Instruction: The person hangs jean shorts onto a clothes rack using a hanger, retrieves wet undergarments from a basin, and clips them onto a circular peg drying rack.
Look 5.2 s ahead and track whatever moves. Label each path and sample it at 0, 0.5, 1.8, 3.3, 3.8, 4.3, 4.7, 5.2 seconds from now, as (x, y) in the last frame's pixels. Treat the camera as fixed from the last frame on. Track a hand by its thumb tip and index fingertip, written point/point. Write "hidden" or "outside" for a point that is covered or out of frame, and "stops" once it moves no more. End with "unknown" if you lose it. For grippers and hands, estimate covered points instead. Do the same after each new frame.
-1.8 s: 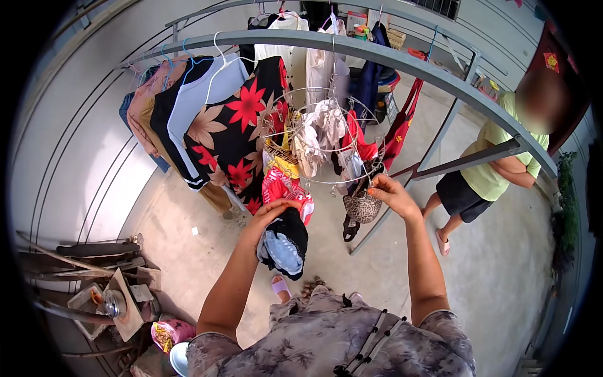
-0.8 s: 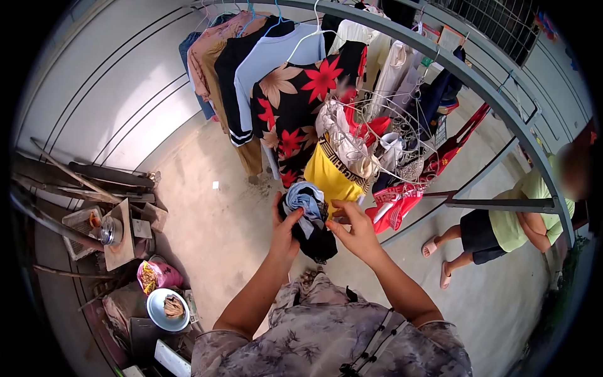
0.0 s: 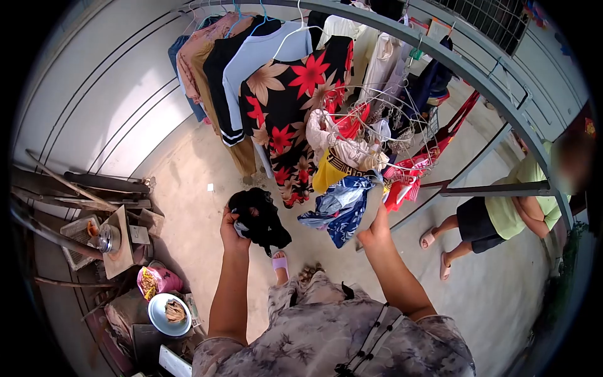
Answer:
blue patterned boxer briefs: (341, 207) (319, 229) (284, 222) (309, 221) (303, 217) (324, 243) (331, 229) (346, 224)
black underwear: (258, 219) (270, 235) (215, 237) (219, 226) (228, 218) (295, 241) (296, 234) (324, 230)
left hand: (239, 216)/(239, 198) (302, 217)/(299, 199) (244, 220)/(240, 225) (230, 200)/(233, 198) (236, 192)/(238, 190) (324, 225)/(323, 221) (325, 217)/(322, 219) (356, 203)/(349, 206)
right hand: (370, 187)/(354, 181) (311, 191)/(306, 187) (346, 185)/(336, 187) (371, 217)/(371, 211) (366, 213)/(366, 209) (332, 218)/(330, 210) (342, 199)/(345, 177) (365, 200)/(377, 175)

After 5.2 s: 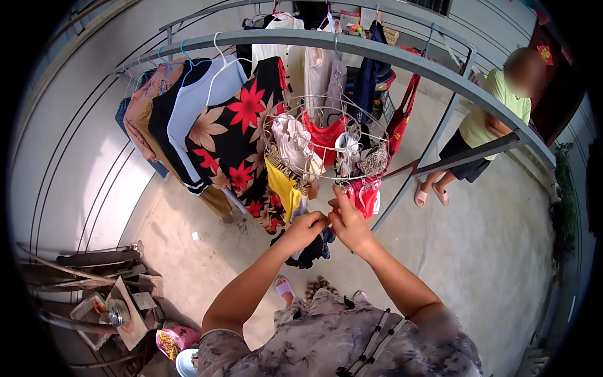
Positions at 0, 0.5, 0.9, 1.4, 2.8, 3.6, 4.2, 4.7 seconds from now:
blue patterned boxer briefs: (322, 242) (334, 236) (336, 242) (327, 239) (340, 232) (343, 232) (363, 216) (353, 229)
black underwear: (303, 254) (317, 251) (318, 254) (313, 254) (308, 242) (314, 249) (332, 238) (327, 245)
circular metal peg rack: (326, 138) (319, 138) (316, 139) (330, 138) (330, 140) (325, 142) (340, 138) (328, 139)
left hand: (325, 220)/(320, 224) (331, 213)/(330, 215) (336, 218)/(335, 221) (322, 214)/(321, 219) (339, 216)/(331, 218) (339, 216)/(341, 211) (350, 206)/(345, 211) (345, 215)/(344, 212)
right hand: (332, 216)/(337, 188) (326, 195)/(329, 182) (330, 193)/(335, 191) (339, 192)/(339, 190) (350, 190)/(351, 198) (356, 200)/(359, 204) (391, 183)/(396, 179) (344, 196)/(345, 195)

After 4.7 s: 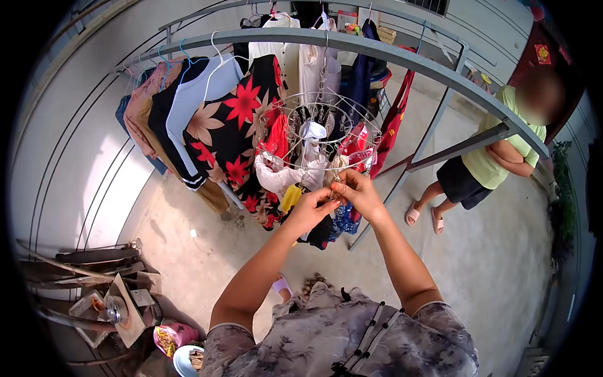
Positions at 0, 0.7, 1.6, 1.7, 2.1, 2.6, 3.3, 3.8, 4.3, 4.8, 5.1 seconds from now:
blue patterned boxer briefs: (344, 219) (343, 220) (348, 195) stops
black underwear: (318, 233) (315, 232) (300, 248) (300, 247) (310, 236) (259, 241) (226, 257) (228, 261) (225, 256) (241, 248) (241, 238)
left hand: (335, 203)/(335, 201) (328, 207)/(324, 202) (309, 216)/(308, 214) (305, 214)/(306, 214) (292, 202)/(296, 203) (221, 236)/(222, 236) (179, 261)/(171, 249) (189, 277)/(183, 270) (179, 276)/(181, 269) (185, 260)/(191, 253) (188, 245)/(188, 239)
right hand: (334, 185)/(335, 184) (339, 181)/(342, 188) (357, 182)/(365, 180) (369, 175)/(377, 173) (315, 237)/(318, 224) (294, 220)/(289, 218) (270, 238)/(268, 229) (251, 233)/(254, 233) (266, 218)/(264, 207) (281, 215)/(283, 209) (280, 210)/(283, 205)

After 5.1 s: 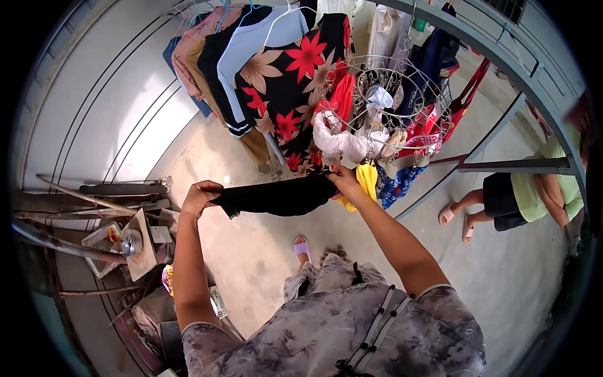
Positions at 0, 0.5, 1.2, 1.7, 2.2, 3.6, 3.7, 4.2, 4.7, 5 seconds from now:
black underwear: (277, 197) (282, 207) (328, 222) (348, 201) (333, 218) (344, 199) (341, 201) (351, 203) (357, 210) (365, 211)
yellow boxer briefs: (363, 184) (363, 184) (363, 184) (363, 184) (363, 184) (363, 184) (368, 193) (365, 165) (367, 169) (374, 180)
circular metal peg rack: (382, 106) (382, 106) (382, 106) (382, 106) (382, 106) (391, 101) (390, 101) (384, 103) (392, 105) (396, 106)
left hand: (219, 194)/(221, 187) (215, 198)/(224, 191) (247, 202)/(255, 196) (266, 182)/(266, 176) (317, 196)/(318, 185) (360, 170)/(360, 168) (357, 168)/(357, 168) (356, 160)/(357, 158) (367, 182)/(364, 164) (372, 193)/(369, 175)
right hand: (326, 176)/(329, 172) (346, 214)/(349, 206) (407, 234)/(401, 230) (426, 224)/(430, 219) (365, 212)/(367, 208) (372, 155)/(379, 154) (376, 154)/(381, 158) (381, 159)/(376, 164) (379, 161)/(379, 164) (386, 163)/(385, 166)

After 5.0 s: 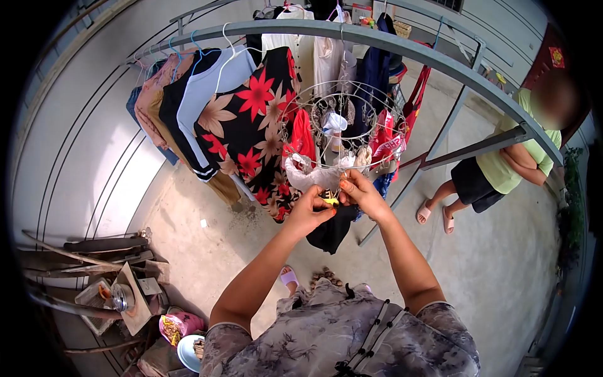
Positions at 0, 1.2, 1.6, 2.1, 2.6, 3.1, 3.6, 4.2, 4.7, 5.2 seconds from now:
black underwear: (331, 229) (341, 224) (336, 231) (343, 216) (349, 212) (342, 214) (341, 207) (330, 209) (337, 216) (329, 222)
yellow boxer briefs: (329, 200) (334, 188) (320, 209) (324, 202) (327, 196) hidden hidden (314, 192) (329, 184) (313, 185)
left hand: (334, 211)/(329, 196) (336, 195)/(324, 185) (306, 203)/(305, 201) (323, 210)/(322, 202) (340, 198)/(339, 193) (341, 203)/(341, 195) (338, 199)/(336, 193) (319, 197)/(315, 196) (317, 188)/(315, 186) (317, 186)/(314, 183)
right hand: (341, 181)/(341, 184) (346, 186)/(348, 186) (375, 182)/(377, 182) (384, 170)/(384, 168) (386, 172)/(389, 168) (349, 181)/(358, 176) (346, 182)/(351, 181) (348, 177)/(350, 175) (333, 185)/(336, 188) (336, 184)/(338, 187)

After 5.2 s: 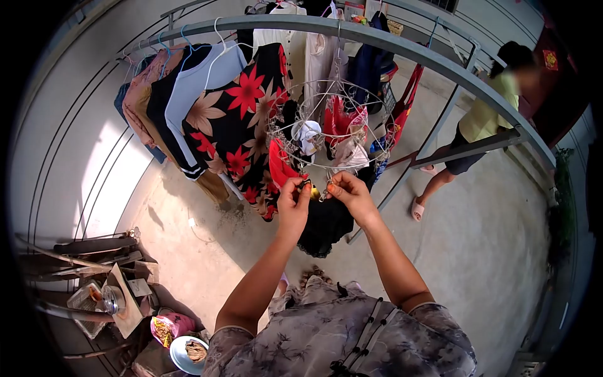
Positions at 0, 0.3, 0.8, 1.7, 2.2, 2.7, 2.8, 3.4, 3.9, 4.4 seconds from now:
black underwear: (325, 225) (329, 215) (328, 217) (373, 159) stops
yellow boxer briefs: (314, 191) (319, 190) (317, 187) (336, 220) (333, 228) (310, 222) (317, 220) (341, 228) (320, 223) (329, 211)
plain red underwear: (281, 165) (281, 165) (281, 165) (281, 165) (296, 178) (292, 168) (291, 167) (288, 178) (288, 171) (286, 178)
left hand: (308, 185)/(305, 182) (313, 185)/(311, 182) (306, 181)/(305, 179) (335, 199)/(332, 192) (334, 206)/(332, 200) (322, 199)/(314, 193) (320, 198)/(312, 193) (333, 211)/(330, 206) (316, 197)/(316, 194) (309, 179)/(310, 178)
right hand: (329, 184)/(330, 187) (333, 181)/(336, 185) (332, 190)/(336, 191) (362, 176)/(367, 171) (336, 181)/(338, 178) (333, 179)/(331, 179) (332, 178)/(331, 179) (328, 178)/(331, 182) (326, 177)/(331, 181) (328, 182)/(332, 179)

